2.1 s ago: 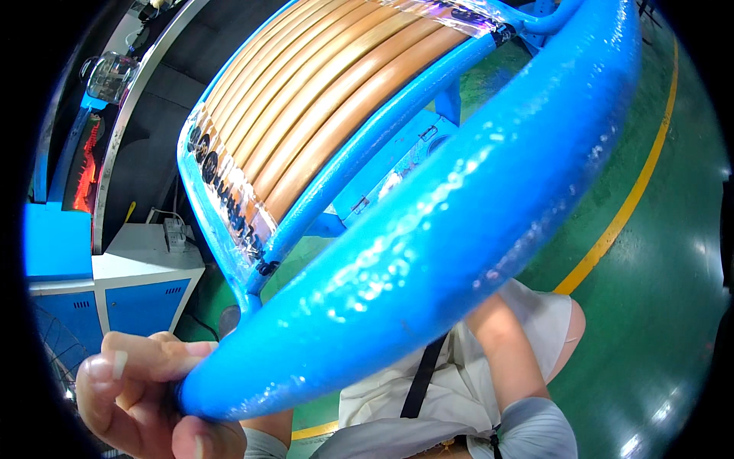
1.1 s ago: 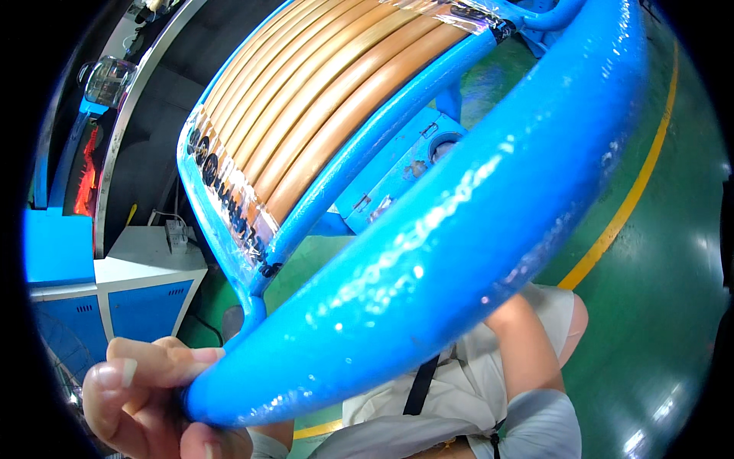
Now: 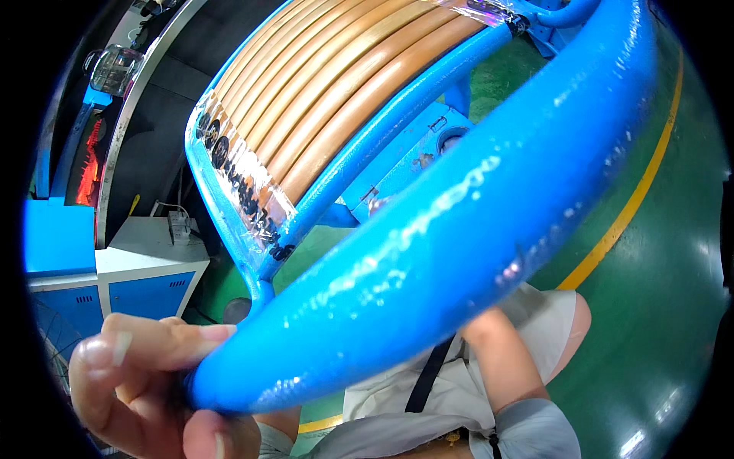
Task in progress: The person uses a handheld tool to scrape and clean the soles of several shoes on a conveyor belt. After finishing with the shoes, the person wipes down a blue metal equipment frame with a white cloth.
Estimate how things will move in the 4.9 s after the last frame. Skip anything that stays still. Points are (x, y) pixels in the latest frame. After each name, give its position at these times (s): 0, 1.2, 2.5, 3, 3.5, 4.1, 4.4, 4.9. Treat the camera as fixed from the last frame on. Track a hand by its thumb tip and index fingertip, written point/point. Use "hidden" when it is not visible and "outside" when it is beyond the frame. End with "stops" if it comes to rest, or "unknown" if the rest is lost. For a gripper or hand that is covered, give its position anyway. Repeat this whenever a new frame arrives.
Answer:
crumpled white cloth: (377, 205) (404, 213) (429, 152) (415, 135) (451, 176) (483, 168) (503, 153) (468, 118)
left hand: outside/(71, 297) outside/(85, 343) outside/(75, 344) unknown
right hand: (389, 191)/(388, 188) (400, 226)/(398, 219) (424, 159)/(424, 155) (411, 142)/(410, 141) (449, 185)/(450, 178) (480, 176)/(481, 169) (503, 163)/(503, 151) (471, 124)/(469, 125)

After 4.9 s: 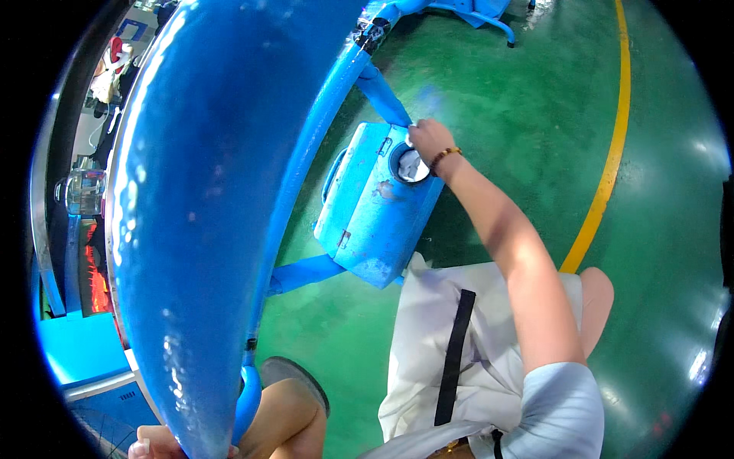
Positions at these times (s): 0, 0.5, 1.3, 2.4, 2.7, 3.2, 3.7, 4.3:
crumpled white cloth: (412, 132) hidden hidden (343, 253) (380, 272) (375, 260) (383, 243) (407, 230)
left hand: outside/(133, 448) outside/(154, 457) outside/(126, 449) outside/(121, 411) outside/(119, 403) (161, 448)/(114, 395) (152, 448)/(104, 402) outside/(100, 424)
right hand: (416, 137)/(416, 138) (375, 157)/(377, 157) (390, 222)/(384, 205) (342, 267)/(342, 259) (386, 283)/(378, 276) (377, 276)/(371, 270) (384, 250)/(380, 241) (410, 228)/(413, 226)

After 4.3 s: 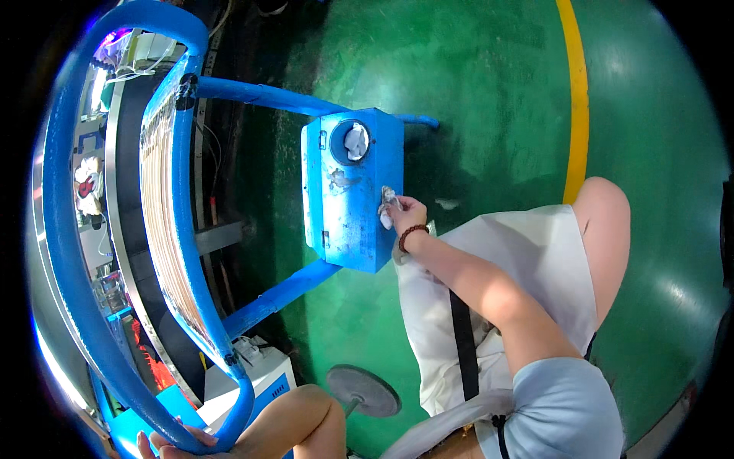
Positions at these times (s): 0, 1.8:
crumpled white cloth: (388, 207) (343, 109)
left hand: outside/(132, 449) outside
right hand: (389, 204)/(392, 201) (353, 105)/(354, 103)

